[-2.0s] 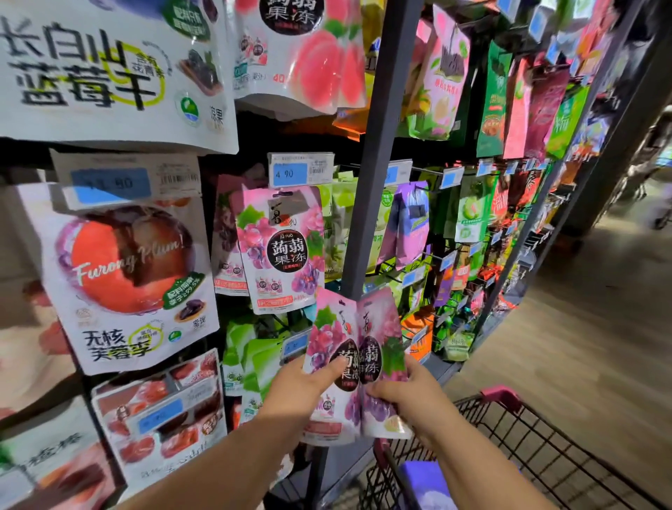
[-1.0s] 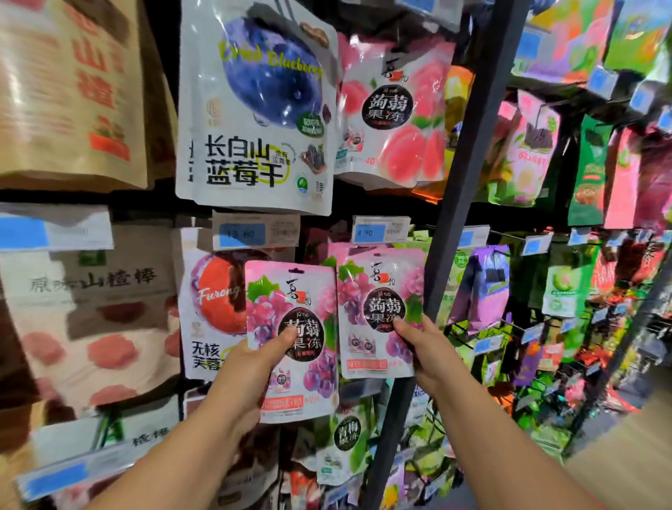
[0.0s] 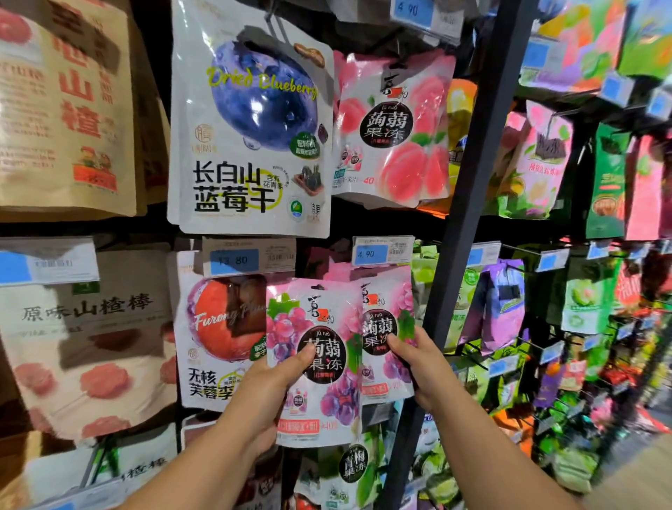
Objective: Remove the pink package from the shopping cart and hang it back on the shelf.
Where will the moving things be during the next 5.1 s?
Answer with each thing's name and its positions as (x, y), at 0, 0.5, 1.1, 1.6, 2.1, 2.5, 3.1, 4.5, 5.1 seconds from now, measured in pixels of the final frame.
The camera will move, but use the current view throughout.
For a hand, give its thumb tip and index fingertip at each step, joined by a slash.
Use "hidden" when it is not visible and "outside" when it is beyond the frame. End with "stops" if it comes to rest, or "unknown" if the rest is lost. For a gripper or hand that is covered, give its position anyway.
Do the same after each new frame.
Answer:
pink grape jelly pouch: (380, 334) (384, 329) (390, 291) hidden hidden hidden hidden hidden hidden
pink grape jelly pouch: (316, 361) (324, 350) (348, 346) (365, 337) (370, 330) (367, 331) (353, 320) hidden hidden
left hand: (324, 351)/(320, 346) (333, 342)/(329, 338) (349, 335)/(346, 333) (367, 326)/(363, 327) (356, 297)/(350, 301) (342, 280)/(335, 298) (332, 274)/(320, 299) outside outside
right hand: (383, 336)/(385, 321) (381, 327)/(383, 318) (408, 314)/(394, 305) (370, 330)/(394, 295) (384, 319)/(403, 283) (381, 320)/(396, 282) (365, 307)/(379, 278) outside unknown

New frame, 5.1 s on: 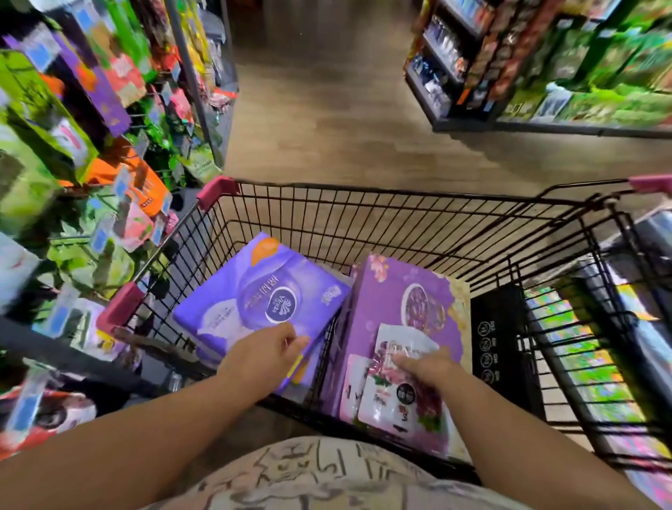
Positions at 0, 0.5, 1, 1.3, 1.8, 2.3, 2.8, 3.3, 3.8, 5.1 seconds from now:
pink grape jelly pouch: (402, 386) (403, 371) (340, 325) (301, 296) (288, 281) (287, 302) (295, 303) (291, 299) (291, 298) (146, 269)
pink grape jelly pouch: (357, 394) (357, 394) (357, 394) (357, 394) (357, 394) (357, 394) (403, 394) (403, 303) (397, 307) (243, 229)
left hand: (306, 333)/(288, 346) (305, 333)/(285, 351) (294, 297)/(306, 326) (251, 269)/(296, 303) (288, 303)/(280, 277) (297, 335)/(299, 325) (303, 338)/(303, 327) (303, 335)/(300, 322) (303, 335)/(300, 321) (206, 301)/(199, 293)
right hand: (390, 358)/(437, 355) (386, 350)/(424, 340) (340, 316)/(352, 290) (324, 286)/(320, 279) (310, 290)/(311, 268) (341, 305)/(341, 303) (415, 403)/(406, 343) (407, 325)/(424, 313) (384, 340)/(399, 344) (269, 271)/(282, 247)

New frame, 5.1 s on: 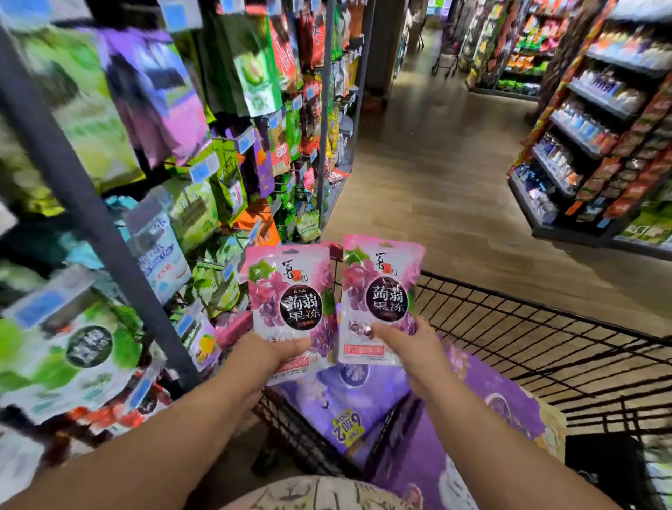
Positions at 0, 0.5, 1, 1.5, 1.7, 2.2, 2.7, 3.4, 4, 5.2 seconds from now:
pink grape jelly pouch: (293, 309) (126, 308) outside outside outside outside outside outside outside outside
pink grape jelly pouch: (379, 301) (190, 285) outside outside outside outside outside hidden hidden hidden
left hand: (312, 346)/(307, 337) (181, 336)/(174, 338) outside outside outside outside outside outside outside outside
right hand: (365, 335)/(379, 316) (231, 308)/(241, 284) (26, 289)/(63, 226) outside outside outside outside outside outside outside

